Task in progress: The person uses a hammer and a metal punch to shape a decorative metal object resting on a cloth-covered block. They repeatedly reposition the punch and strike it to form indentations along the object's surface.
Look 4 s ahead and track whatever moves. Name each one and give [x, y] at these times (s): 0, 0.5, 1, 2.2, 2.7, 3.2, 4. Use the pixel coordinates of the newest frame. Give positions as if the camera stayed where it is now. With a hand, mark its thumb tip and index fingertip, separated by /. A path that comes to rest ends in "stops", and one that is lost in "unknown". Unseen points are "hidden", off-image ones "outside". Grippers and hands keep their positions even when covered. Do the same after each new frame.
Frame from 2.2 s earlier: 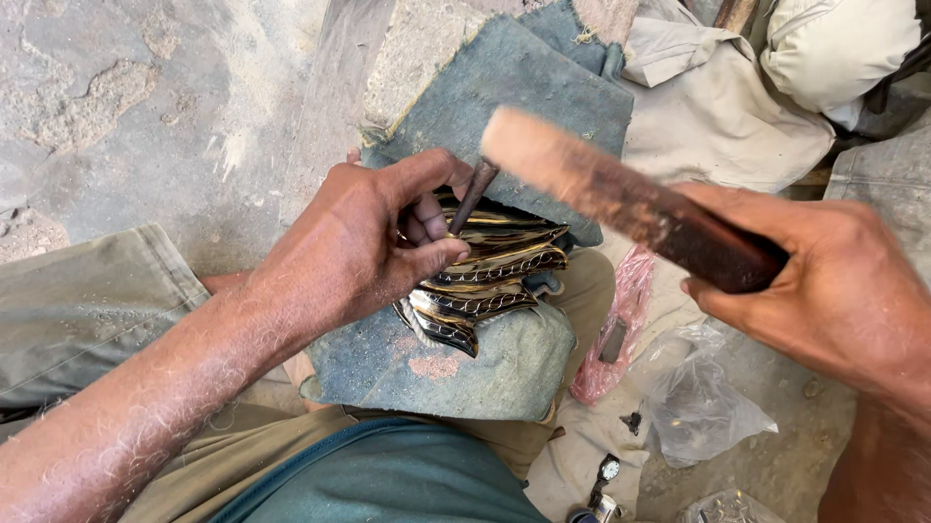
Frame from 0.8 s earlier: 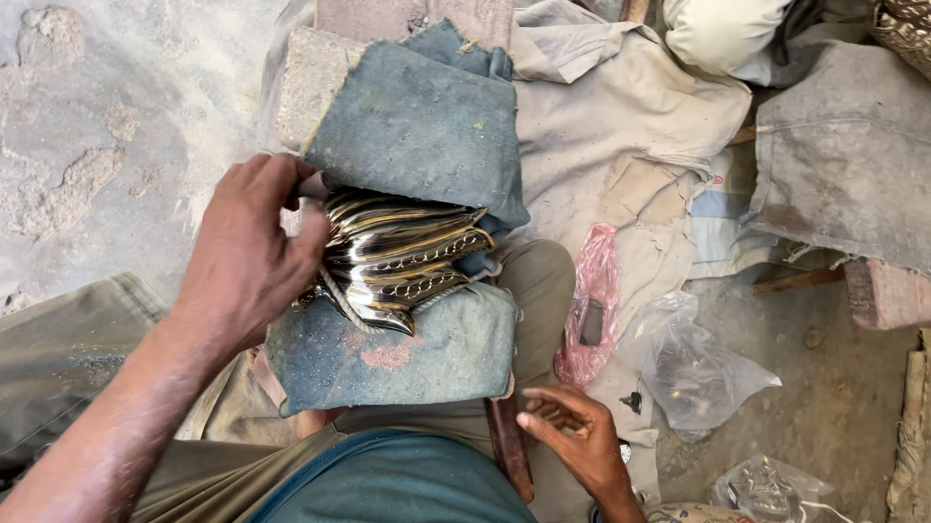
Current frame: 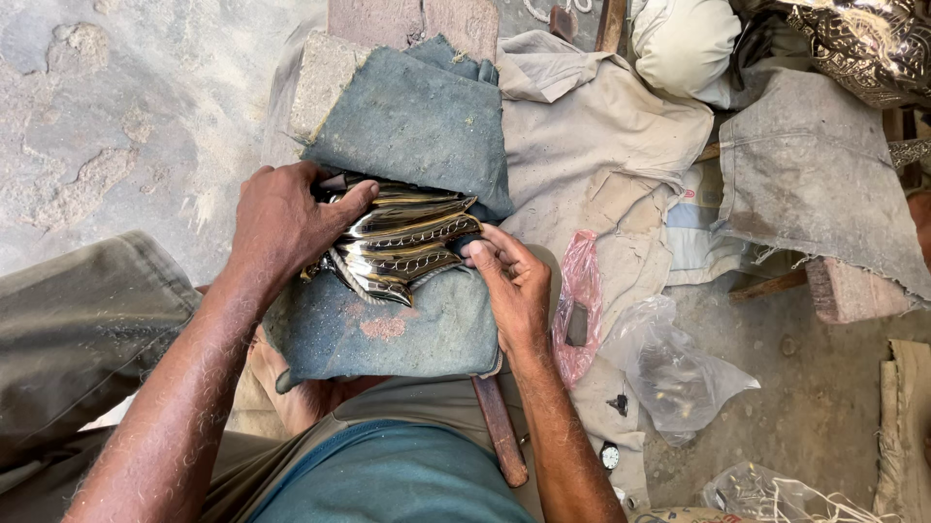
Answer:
wooden mallet stick: [499, 427] [499, 427] [499, 427] [499, 427] [499, 427] [505, 435] [595, 116]
metal punch: [332, 183] hidden hidden [340, 224] [302, 224] [333, 190] [313, 143]
lotus-shaped metal ornament: [400, 240] [394, 229] [402, 226] [413, 245] [421, 239] [421, 228] [421, 228]
white rope: [348, 276] [348, 276] [411, 301] [427, 233] [419, 201] stops
left hand: [369, 191]/[328, 198] [371, 269]/[319, 273] [356, 308]/[374, 278] [376, 223]/[350, 199] [344, 245]/[335, 208] [343, 223]/[350, 195] [330, 180]/[323, 137]
right hand: [474, 246]/[474, 224] [468, 136]/[466, 113] [449, 312]/[444, 291] [494, 300]/[483, 281] [529, 300]/[533, 272] [467, 400]/[485, 339] [537, 206]/[572, 140]

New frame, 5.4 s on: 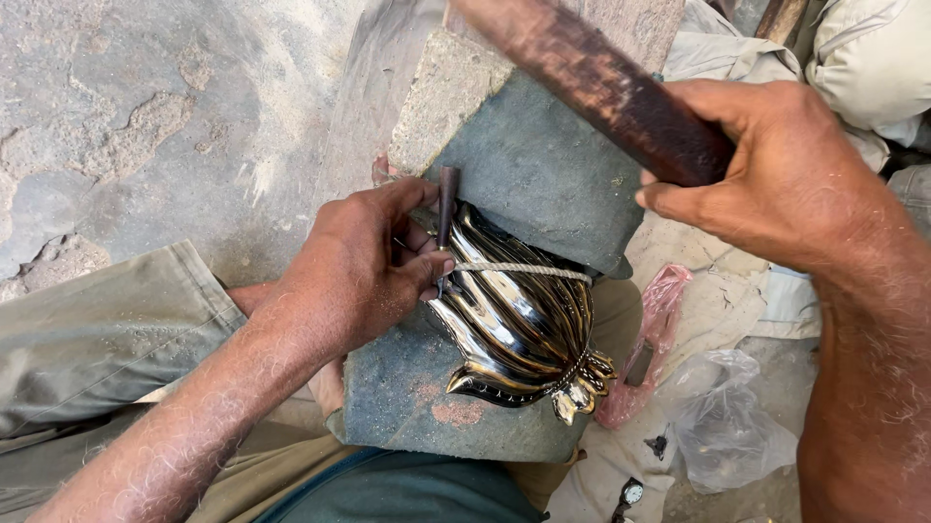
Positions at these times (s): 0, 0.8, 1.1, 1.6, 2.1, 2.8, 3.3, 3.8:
wooden mallet stick: [626, 105] [597, 126] [556, 161] [593, 67] [684, 107] [653, 153] [645, 268] [781, 282]
metal punch: [447, 208] [441, 213] [416, 230] [394, 232] [438, 209] [465, 215] [495, 230] [515, 261]
left hand: [442, 266]/[439, 211] [441, 276]/[431, 230] [434, 280]/[411, 233] [422, 275]/[394, 239] [452, 261]/[443, 192] [456, 275]/[466, 203] [473, 276]/[489, 230] [477, 302]/[537, 244]
right hand: [647, 203]/[621, 129] [647, 184]/[630, 120] [612, 161]/[570, 107] [591, 131]/[580, 65] [661, 174]/[656, 80] [677, 246]/[661, 186] [660, 339]/[660, 275] [668, 348]/[697, 315]

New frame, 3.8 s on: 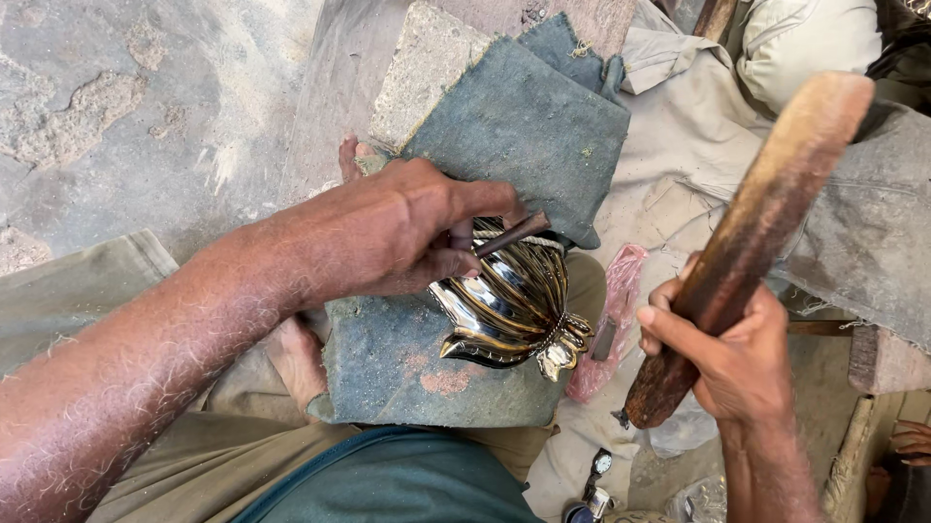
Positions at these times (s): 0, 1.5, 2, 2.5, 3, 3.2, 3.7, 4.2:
wooden mallet stick: [745, 244] [718, 196] [708, 122] [578, 134] [627, 90] [763, 80] [663, 101] [681, 197]
metal punch: [509, 235] [467, 199] [477, 208] [438, 205] [418, 202] [443, 198] [454, 196] [492, 210]
left hand: [474, 277]/[529, 219] [449, 257]/[465, 192] [455, 272]/[476, 218] [424, 275]/[411, 229] [438, 252]/[420, 206] [436, 261]/[420, 232] [457, 256]/[437, 223] [478, 260]/[487, 209]
right hand: [648, 312]/[672, 281] [661, 292]/[683, 227] [650, 218]/[665, 136] [635, 190]/[614, 113] [680, 149]/[670, 76] [678, 101]/[715, 46] [635, 190]/[635, 128] [654, 289]/[654, 232]

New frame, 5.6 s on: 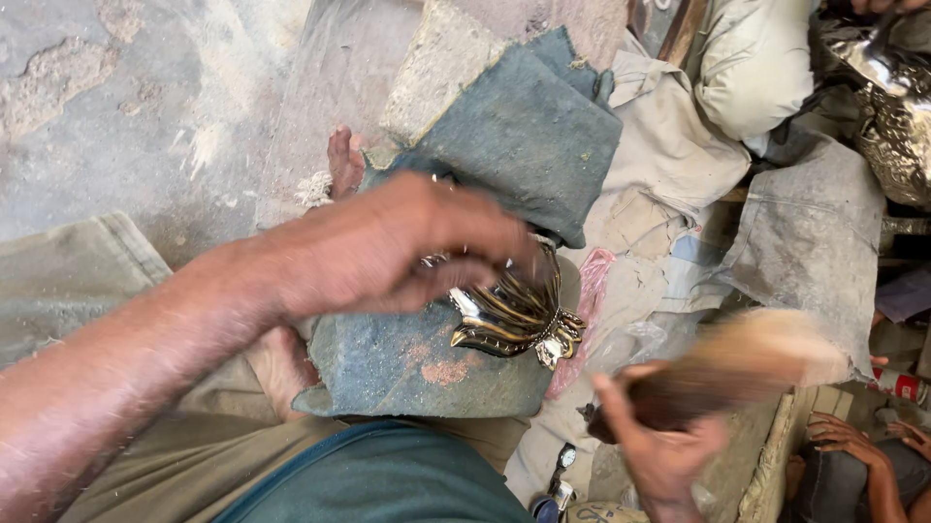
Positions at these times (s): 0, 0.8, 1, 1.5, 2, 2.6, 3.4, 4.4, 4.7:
wooden mallet stick: [713, 378] [676, 174] [667, 139] [664, 83] [546, 87] [723, 123] [656, 202] [639, 334] [641, 359]
metal punch: hidden [474, 208] [472, 204] [430, 205] [410, 208] [448, 197] [496, 210] [543, 284] [535, 310]
left hand: [500, 282]/[547, 272] [459, 268]/[476, 214] [460, 265]/[470, 206] [451, 260]/[427, 215] [440, 256]/[414, 213] [465, 247]/[449, 193] [482, 264]/[490, 218] [499, 313]/[546, 273] [495, 328]/[561, 294]
right hand: [607, 382]/[637, 368] [682, 250]/[688, 200] [653, 215]/[649, 140] [614, 153]/[622, 61] [594, 123]/[591, 22] [654, 162]/[669, 129] [639, 277]/[634, 245] [623, 385]/[642, 372] [631, 392]/[658, 381]

